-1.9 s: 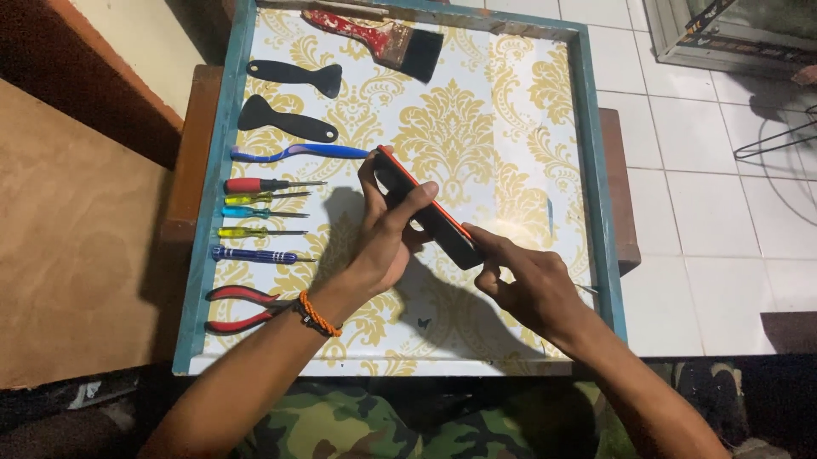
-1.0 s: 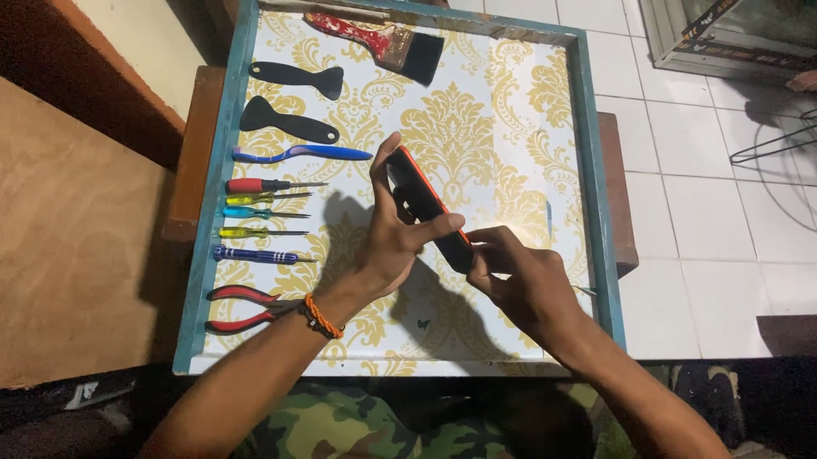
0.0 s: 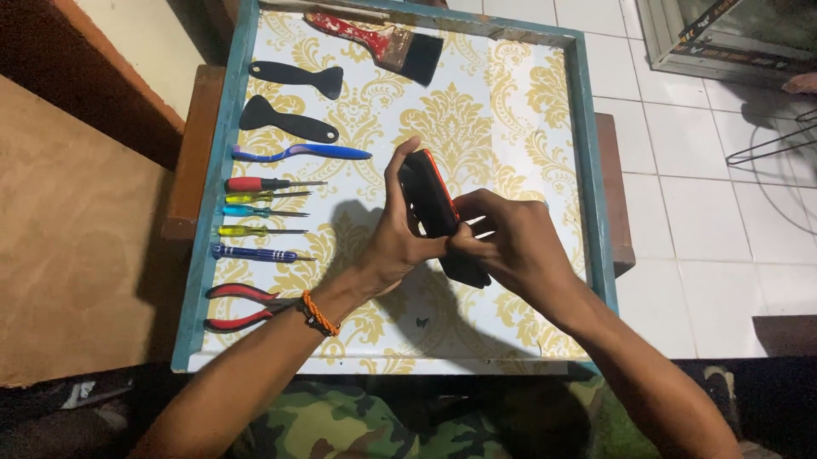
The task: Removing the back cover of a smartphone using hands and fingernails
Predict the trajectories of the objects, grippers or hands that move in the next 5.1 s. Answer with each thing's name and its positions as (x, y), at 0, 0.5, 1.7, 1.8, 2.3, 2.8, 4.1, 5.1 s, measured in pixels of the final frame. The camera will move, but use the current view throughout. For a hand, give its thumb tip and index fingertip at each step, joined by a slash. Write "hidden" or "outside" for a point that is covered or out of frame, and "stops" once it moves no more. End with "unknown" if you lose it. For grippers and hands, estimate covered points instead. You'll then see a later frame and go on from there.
black smartphone body: (440, 222) (441, 225) (441, 232) (437, 230) (433, 228) (440, 228) (430, 217) (422, 213)
red phone back cover: (454, 214) (455, 218) (447, 231) (442, 230) (438, 226) (444, 226) (440, 212) (436, 207)
left hand: (462, 243)/(411, 146) (468, 250)/(424, 156) (446, 219)/(442, 169) (436, 202)/(453, 179) (436, 187)/(437, 158) (443, 198)/(427, 144) (436, 187)/(417, 135) (413, 177)/(400, 134)
right hand: (458, 227)/(451, 210) (447, 212)/(443, 199) (429, 170)/(427, 146) (421, 170)/(426, 145) (419, 163)/(419, 147) (439, 182)/(431, 146) (453, 287)/(450, 222) (458, 272)/(443, 230)

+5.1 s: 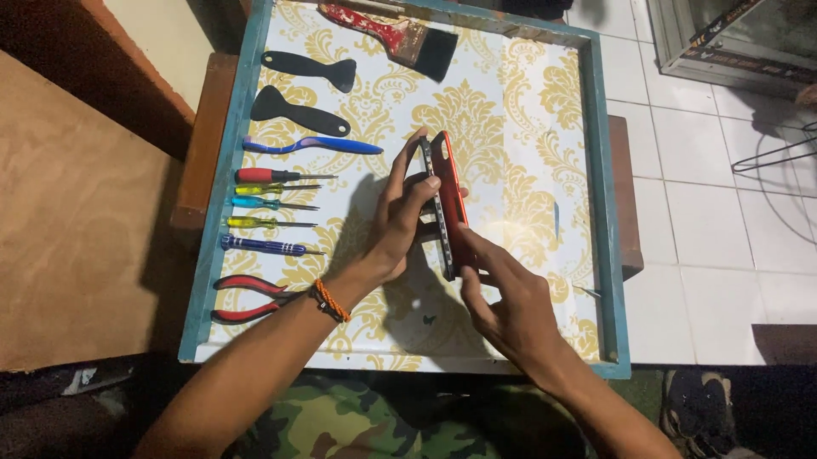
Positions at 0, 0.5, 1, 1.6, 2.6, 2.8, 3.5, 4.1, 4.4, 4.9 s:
black smartphone body: (437, 209) (416, 212) (422, 207) (425, 208) (433, 212) (433, 214) (436, 222) (452, 245) stops
red phone back cover: (451, 204) (435, 207) (447, 198) (454, 191) (466, 187) (457, 192) (460, 214) (482, 247) stops
white phone battery with yellow edges: hidden hidden (426, 220) (429, 221) (438, 225) (436, 228) (438, 240) (452, 254) (454, 254) hidden
left hand: (429, 173)/(415, 129) (438, 201)/(431, 157) (429, 199)/(418, 135) (428, 197)/(459, 169) (423, 209)/(426, 206) (456, 210)/(475, 193) (471, 225)/(475, 190) (488, 269)/(473, 171) (486, 262)/(490, 220) (488, 268)/(483, 175)
right hand: (471, 270)/(458, 227) (440, 266)/(442, 224) (450, 256)/(455, 218) (468, 244)/(465, 214) (501, 224)/(488, 216) (486, 239)/(472, 236) (517, 250)/(514, 230) (463, 198)/(458, 197) (457, 210)/(450, 196) (461, 215)/(464, 208)

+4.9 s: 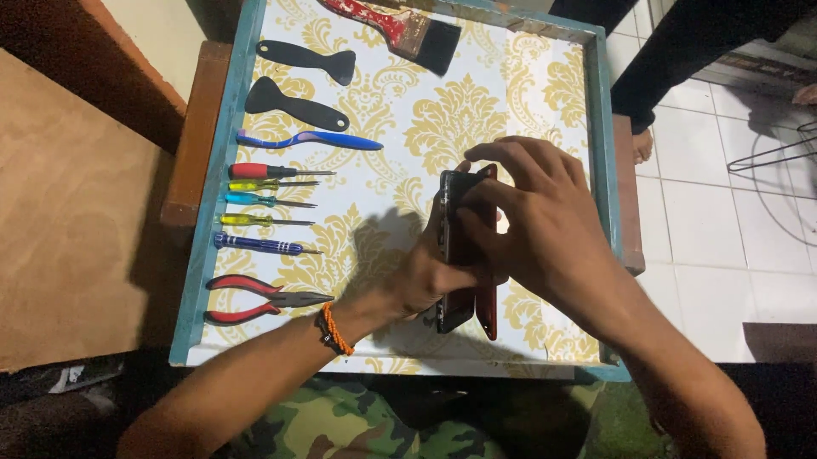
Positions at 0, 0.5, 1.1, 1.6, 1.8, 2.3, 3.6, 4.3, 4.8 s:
black smartphone body: (456, 251) (454, 251) (454, 250) (451, 251) (451, 251) (451, 251) (450, 248) (447, 237) (436, 221)
red phone back cover: (486, 252) (486, 252) (483, 251) (480, 252) (480, 252) (481, 252) (478, 247) (517, 229) (545, 220)
white phone battery with yellow edges: hidden hidden hidden hidden hidden hidden (453, 255) (450, 250) (439, 234)
left hand: (494, 274)/(488, 177) (474, 271)/(470, 206) (466, 276)/(462, 249) (490, 268)/(473, 169) (479, 273)/(452, 170) (463, 285)/(436, 281) (486, 264)/(455, 165) (459, 230)/(457, 228) (448, 221)/(469, 179)
right hand: (466, 219)/(469, 212) (463, 225)/(476, 213) (459, 204)/(466, 202) (460, 226)/(473, 219) (459, 227)/(466, 226) (456, 231)/(458, 212) (471, 205)/(487, 160) (538, 182)/(535, 150) (570, 186)/(566, 162)

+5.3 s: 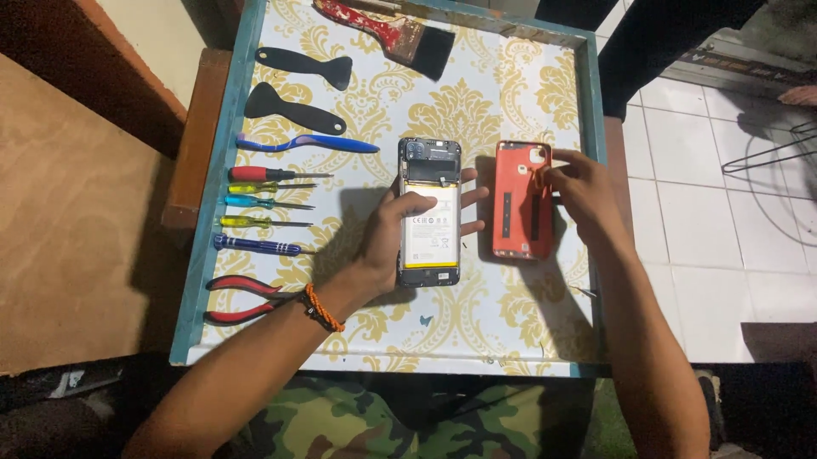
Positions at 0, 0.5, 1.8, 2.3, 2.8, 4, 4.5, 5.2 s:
red phone back cover: (522, 200) (526, 150) (532, 186) stops
left hand: (438, 203)/(449, 164) (437, 202)/(450, 167) (442, 194)/(447, 167) (446, 191)/(451, 171) (429, 160)/(463, 172) (425, 182)/(443, 185) stops
right hand: (544, 171)/(546, 155) (552, 124)/(557, 113) (556, 163)/(561, 150) (538, 149)/(535, 140) (485, 189)/(483, 177) (462, 190)/(457, 180) stops

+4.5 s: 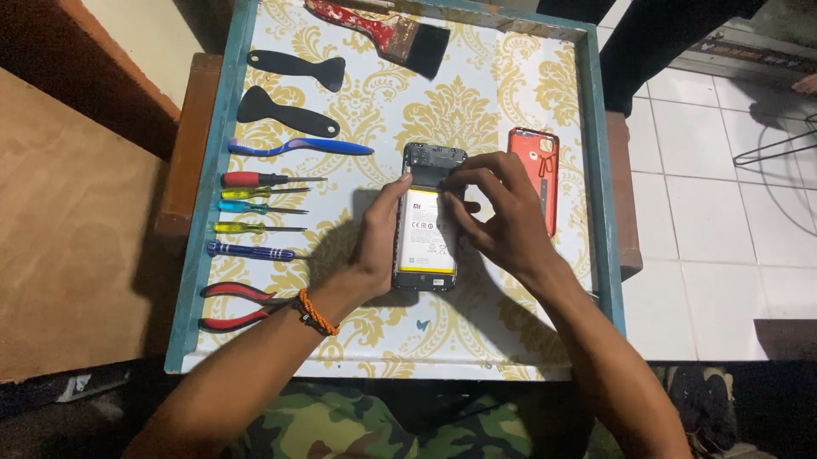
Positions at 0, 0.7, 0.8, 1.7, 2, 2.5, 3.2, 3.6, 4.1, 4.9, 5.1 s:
left hand: (410, 178)/(440, 182) (415, 180)/(440, 183) (415, 181)/(443, 183) (408, 174)/(441, 182) (404, 173)/(436, 179) (400, 181)/(451, 185) (403, 182)/(457, 193) (401, 179)/(436, 189) (402, 184)/(422, 190) (395, 172)/(398, 174) (396, 167)/(401, 168)
right hand: (450, 192)/(449, 184) (452, 198)/(454, 186) (452, 199)/(454, 186) (460, 194)/(440, 184) (451, 224)/(443, 211) (432, 263)/(424, 246) (433, 261)/(430, 252) (441, 275)/(424, 240) (449, 276)/(412, 226) (440, 271)/(419, 249) (435, 266)/(423, 249)

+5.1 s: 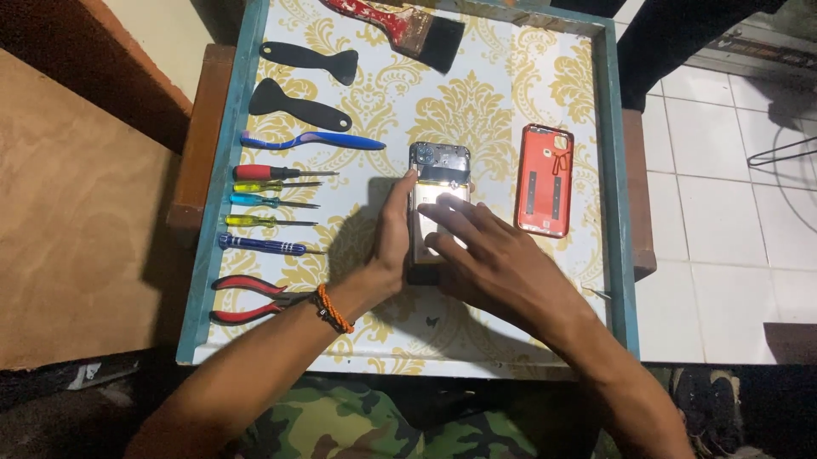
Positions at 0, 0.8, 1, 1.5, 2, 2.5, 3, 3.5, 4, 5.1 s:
white phone battery with yellow edges: (440, 226) (435, 225) (437, 225) (437, 231) (441, 232) (439, 229) (435, 223) (436, 223) (436, 227) (586, 138)
left hand: (411, 162)/(413, 164) (458, 181)/(455, 181) (459, 178)/(470, 188) (453, 192)/(461, 193) (439, 188)/(443, 196) (406, 174)/(406, 179) (411, 173)/(431, 178) (433, 177)/(439, 185) (434, 184)/(434, 200) (407, 161)/(457, 180)
right hand: (447, 264)/(436, 246) (447, 256)/(439, 238) (448, 257)/(440, 241) (447, 242)/(442, 228) (442, 258)/(450, 246) (436, 265)/(432, 238) (439, 257)/(432, 245) (440, 248)/(444, 240) (440, 263)/(428, 240) (602, 150)/(595, 139)

